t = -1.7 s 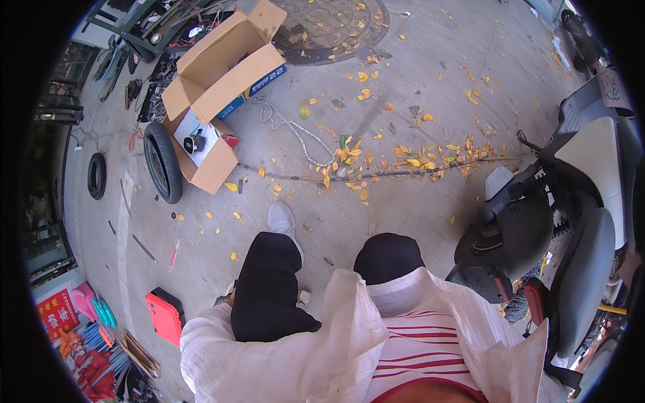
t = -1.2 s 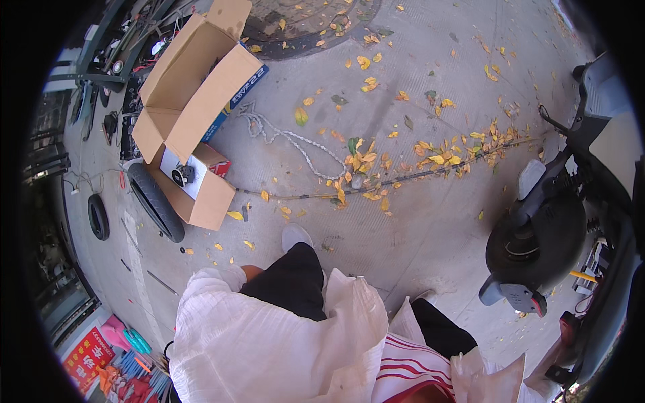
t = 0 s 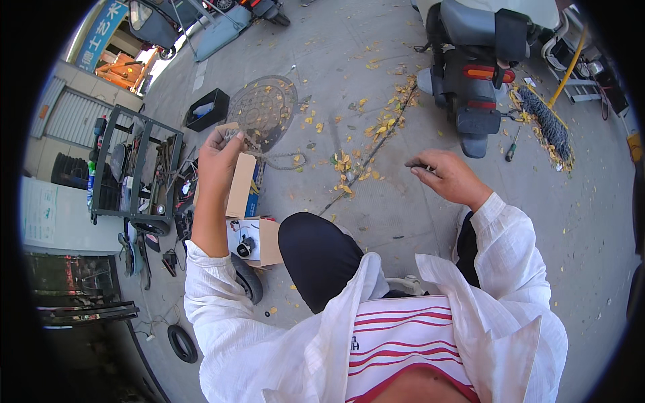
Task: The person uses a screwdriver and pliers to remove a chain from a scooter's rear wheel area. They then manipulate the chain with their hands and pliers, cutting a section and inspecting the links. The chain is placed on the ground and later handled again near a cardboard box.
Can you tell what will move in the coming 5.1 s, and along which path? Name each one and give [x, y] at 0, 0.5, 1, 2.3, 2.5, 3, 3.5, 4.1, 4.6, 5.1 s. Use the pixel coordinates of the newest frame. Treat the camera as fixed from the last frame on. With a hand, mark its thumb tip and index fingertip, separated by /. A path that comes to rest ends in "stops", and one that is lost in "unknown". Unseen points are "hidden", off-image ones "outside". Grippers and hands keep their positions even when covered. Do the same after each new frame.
silver metal drive chain: [262, 154] [389, 130] [422, 158] [373, 116] [364, 131] [393, 169] [394, 174] [379, 187] [366, 189] [357, 188]
left hand: [241, 134]/[241, 132] [387, 85]/[367, 76] [423, 175]/[415, 159] [309, 57]/[318, 56] [294, 112]/[303, 107] [375, 199]/[381, 197] [412, 206]/[414, 196] [359, 183]/[383, 175] [331, 188]/[375, 171] [333, 187]/[350, 167]
right hand: [418, 171]/[414, 164] [421, 150]/[437, 102] [442, 169]/[435, 157] [421, 176]/[408, 176] [422, 154]/[404, 154] [420, 164]/[413, 159] [417, 167]/[408, 161] [401, 198]/[397, 193] [398, 197]/[392, 178] [390, 213]/[391, 201]

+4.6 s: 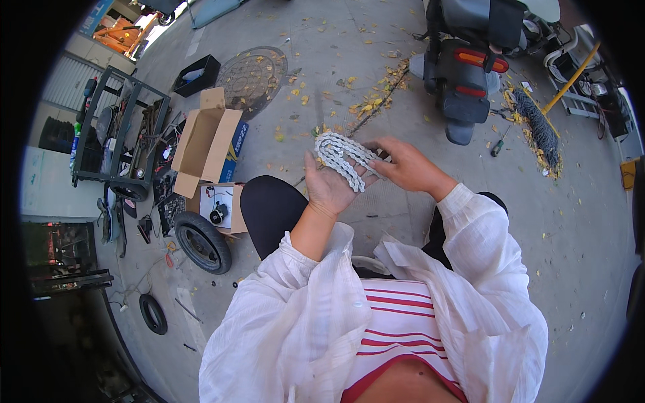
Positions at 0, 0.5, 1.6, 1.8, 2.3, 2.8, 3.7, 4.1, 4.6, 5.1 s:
silver metal drive chain: [343, 156] [334, 155] [335, 155] [338, 151] [293, 136] [269, 207] [208, 150] stops
left hand: [306, 150]/[353, 138] [309, 149]/[328, 131] [334, 166]/[337, 133] [336, 167]/[343, 132] [257, 135]/[279, 112] [248, 207]/[252, 196] [249, 276]/[261, 279] [262, 308]/[271, 305] [287, 352]/[294, 348] [199, 376]/[195, 369]
right hand: [373, 164]/[370, 146] [364, 181]/[366, 170] [352, 178]/[353, 178] [353, 182]/[355, 176] [365, 163]/[362, 158] [387, 143]/[384, 148] [377, 147]/[377, 151] [317, 143]/[314, 147] [221, 199]/[226, 203] [194, 238]/[200, 241]

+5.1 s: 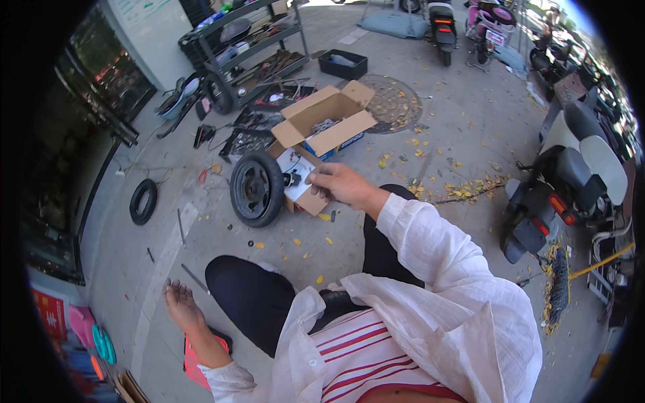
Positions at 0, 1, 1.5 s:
left hand: [167, 287]/[168, 278] [249, 207]/[281, 191] [208, 203]/[227, 188]
right hand: [312, 177]/[309, 183] [290, 246]/[278, 212] [357, 187]/[363, 179]

